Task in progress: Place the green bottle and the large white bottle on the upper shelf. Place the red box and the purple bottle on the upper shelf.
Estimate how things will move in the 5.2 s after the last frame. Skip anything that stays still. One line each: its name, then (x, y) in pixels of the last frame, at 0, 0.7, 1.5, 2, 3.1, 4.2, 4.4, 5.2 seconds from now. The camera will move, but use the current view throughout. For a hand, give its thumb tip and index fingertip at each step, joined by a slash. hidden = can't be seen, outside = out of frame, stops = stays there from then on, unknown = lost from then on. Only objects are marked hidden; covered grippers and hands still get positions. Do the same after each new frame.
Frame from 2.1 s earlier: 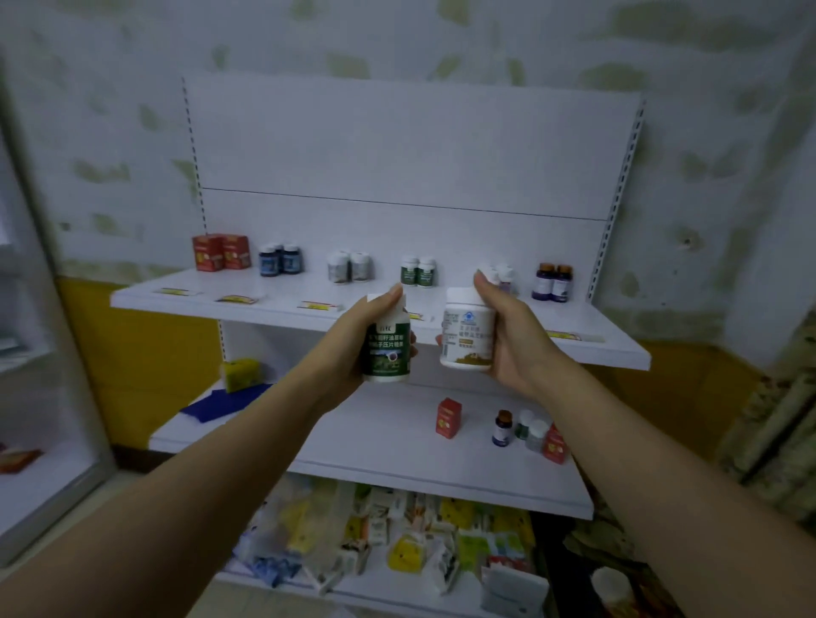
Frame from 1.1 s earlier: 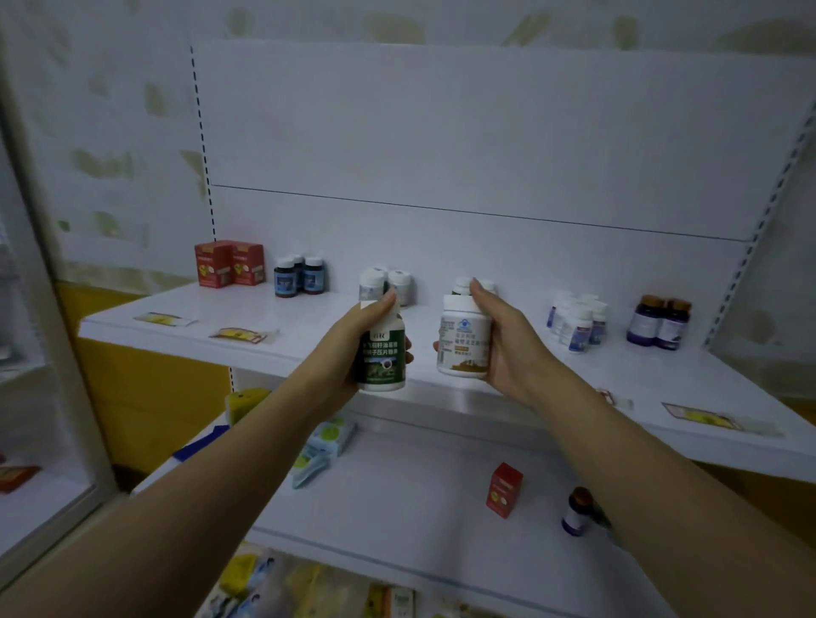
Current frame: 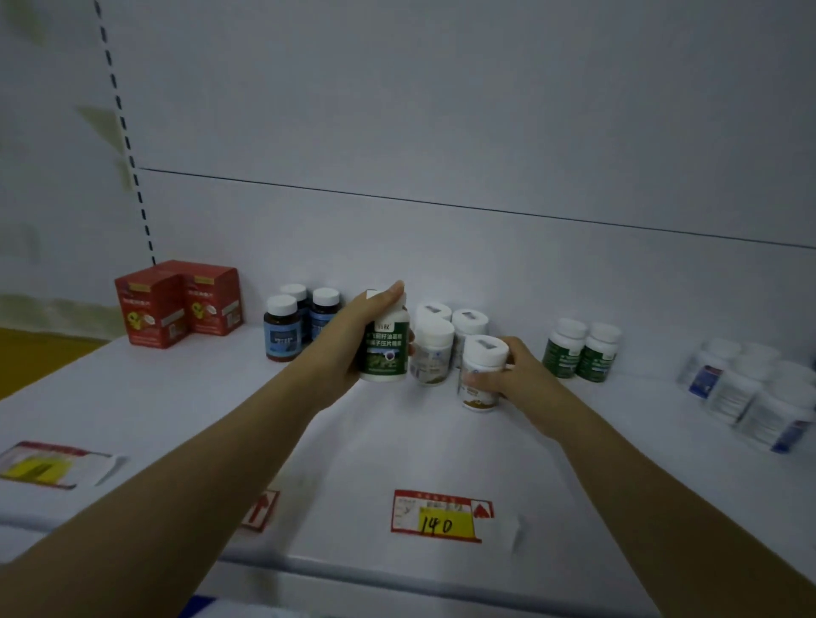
green bottle with white cap: (384, 339) (381, 339) (529, 384) (616, 400) (577, 362) stops
large white bottle: (482, 373) (469, 356) stops
left hand: (404, 289)/(408, 309) (400, 293)/(407, 309) (585, 388)/(551, 361) (653, 415)/(616, 368) (591, 393)/(556, 361) outside outside outside/(640, 588)
right hand: (463, 379)/(477, 343) (456, 366)/(478, 334) (611, 411)/(624, 380) (725, 428)/(716, 383) (663, 416)/(658, 384) outside outside outside/(750, 616)

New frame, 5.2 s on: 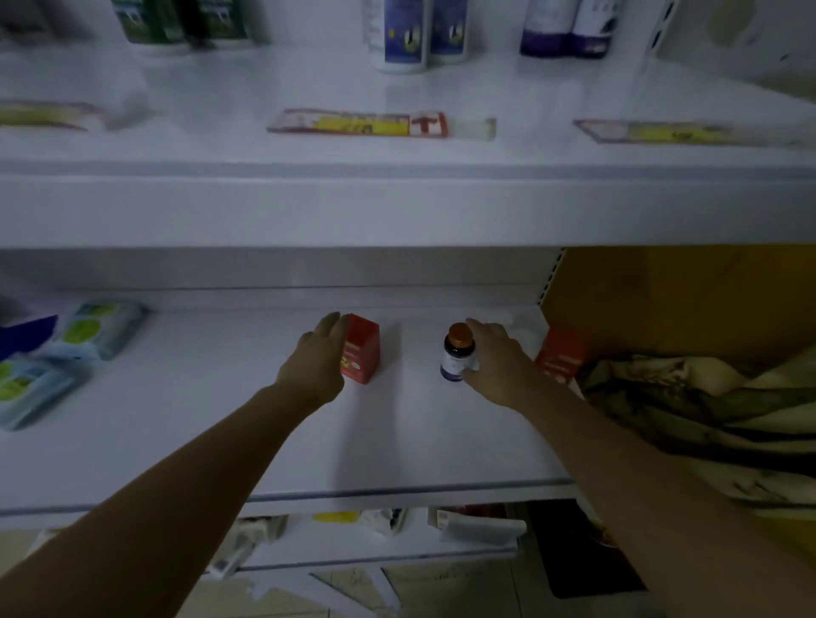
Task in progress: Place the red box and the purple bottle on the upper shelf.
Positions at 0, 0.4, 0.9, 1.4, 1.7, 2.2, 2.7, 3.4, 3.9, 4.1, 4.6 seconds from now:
red box with cartoon chick: (360, 349) (365, 354) (383, 386) (340, 554) hidden hidden hidden outside outside outside outside
purple bottle with orange cap: (456, 353) (452, 353) (466, 375) (549, 496) hidden hidden hidden outside outside outside outside
left hand: (326, 374)/(346, 312) (347, 349)/(363, 318) (394, 405)/(382, 357) (376, 539)/(360, 452) unknown
right hand: (462, 372)/(466, 320) (448, 346)/(457, 329) (459, 354)/(471, 351) (516, 373)/(493, 401) unknown

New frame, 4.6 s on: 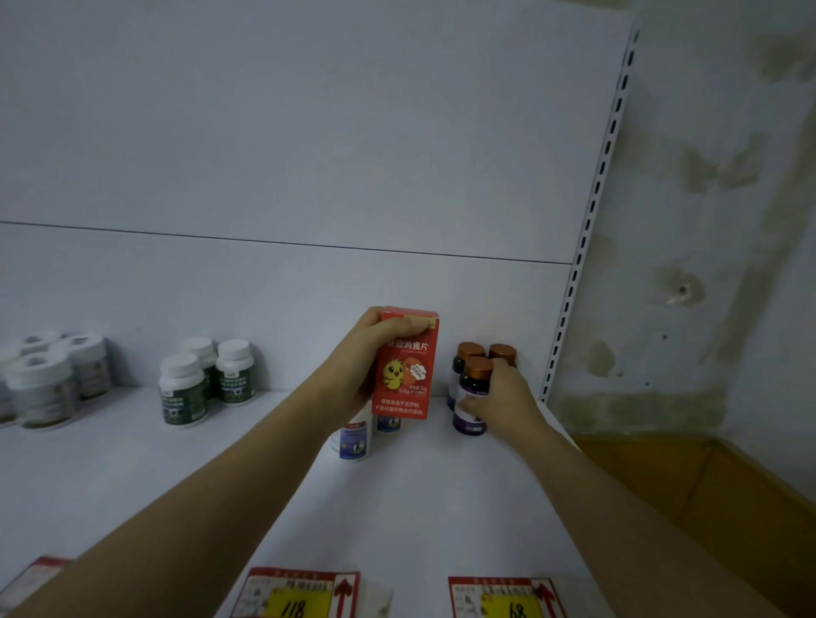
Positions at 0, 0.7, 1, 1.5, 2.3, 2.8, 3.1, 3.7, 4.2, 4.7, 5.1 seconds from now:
red box with cartoon chick: (405, 364) (358, 419) (230, 542) hidden hidden outside outside outside outside outside outside
left hand: (426, 325)/(417, 316) (380, 369)/(378, 351) (266, 462)/(268, 426) outside unknown
right hand: (458, 404)/(480, 374) (468, 457)/(477, 431) (430, 511)/(439, 453) outside/(132, 519) outside outside outside outside outside outside outside

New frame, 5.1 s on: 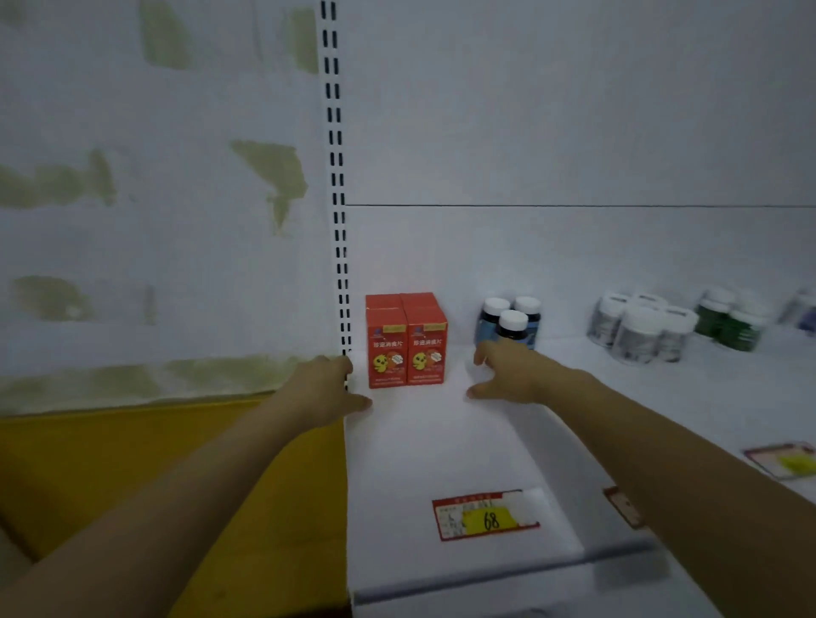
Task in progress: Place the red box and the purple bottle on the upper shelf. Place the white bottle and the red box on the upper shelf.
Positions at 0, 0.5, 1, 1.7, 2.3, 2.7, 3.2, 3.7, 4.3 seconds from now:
left hand: (374, 399)/(349, 368) (637, 441)/(591, 385) outside outside outside outside outside outside outside
right hand: (463, 389)/(476, 359) (758, 462)/(752, 412) outside outside outside outside outside outside outside

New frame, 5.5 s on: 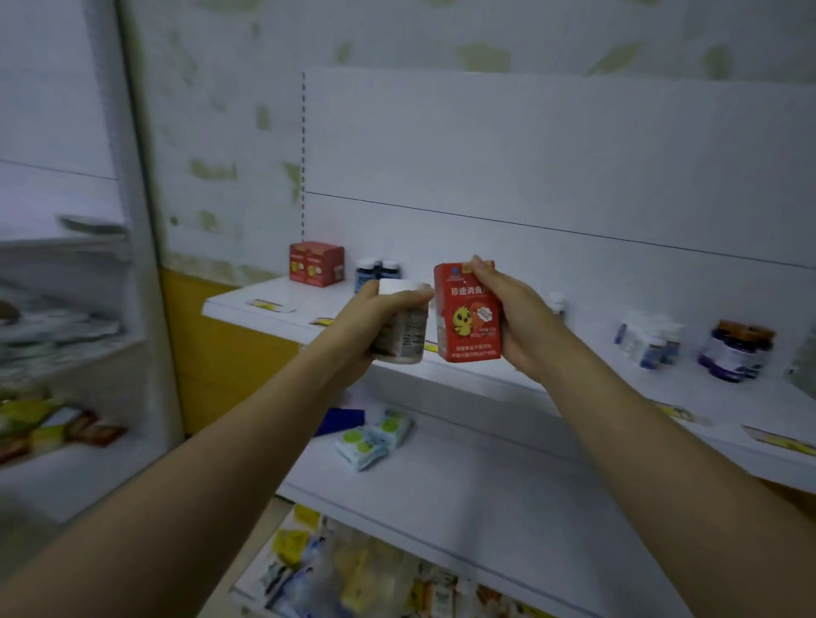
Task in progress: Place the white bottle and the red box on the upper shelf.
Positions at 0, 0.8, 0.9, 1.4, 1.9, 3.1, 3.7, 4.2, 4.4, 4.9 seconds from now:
white bottle: (400, 322) (255, 258) (249, 251) (233, 235) (239, 243) (283, 263) (350, 298) (458, 325) (467, 311) (435, 286)
red box with cartoon chick: (468, 312) (302, 252) (294, 248) (279, 263) (290, 267) stops
left hand: (432, 291)/(426, 290) (266, 233)/(260, 236) (260, 226)/(253, 229) (242, 225)/(241, 222) (244, 230)/(250, 228) (285, 245)/(300, 249) (356, 277)/(372, 286) (470, 304)/(483, 309) (478, 293)/(487, 297) (446, 291)/(447, 276)
right hand: (467, 262)/(451, 276) (297, 223)/(295, 231) (289, 220)/(289, 228) (268, 254)/(282, 247) (277, 259)/(298, 250) (309, 291)/(336, 291) (375, 349)/(409, 351) (523, 367)/(558, 367) (526, 352)/(555, 350) (486, 308)/(504, 305)

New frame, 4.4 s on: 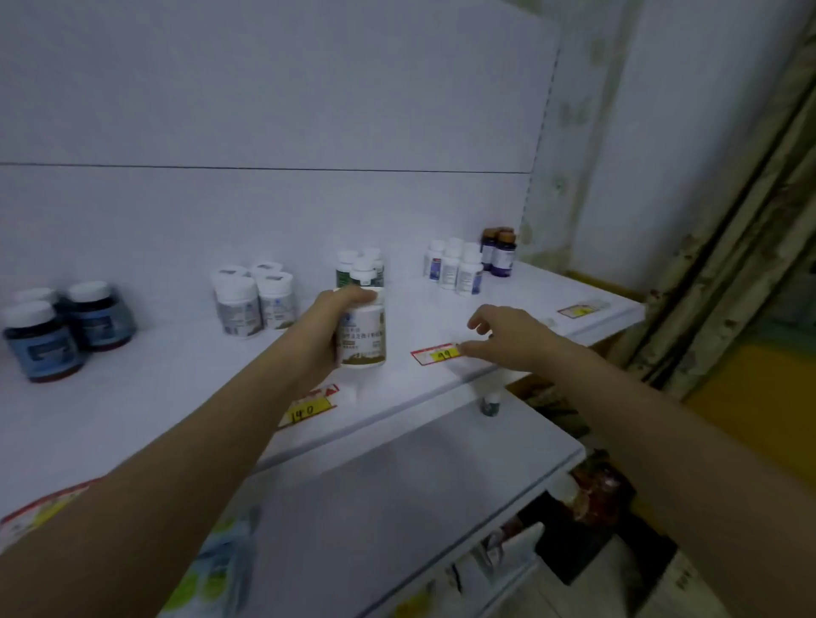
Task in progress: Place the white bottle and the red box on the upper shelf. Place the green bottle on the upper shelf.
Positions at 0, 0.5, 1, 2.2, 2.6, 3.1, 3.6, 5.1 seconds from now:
white bottle: (361, 329) (251, 304) (249, 324) stops
green bottle with white cap: (491, 404) (491, 404) (491, 404) (491, 404) (491, 404) (491, 404) (491, 404) (613, 416)
left hand: (375, 297)/(381, 297) (287, 307)/(261, 280) (276, 330)/(240, 310) (390, 387)/(333, 356) (557, 457)/(497, 427) (538, 453)/(495, 432) (495, 435)/(466, 417) (557, 460)/(510, 431)
right hand: (455, 345)/(468, 325) (341, 305)/(350, 288) (331, 311)/(334, 294) (503, 344)/(484, 316) (624, 407)/(596, 377) (594, 422)/(578, 400) (538, 411)/(530, 392) (617, 409)/(604, 397)

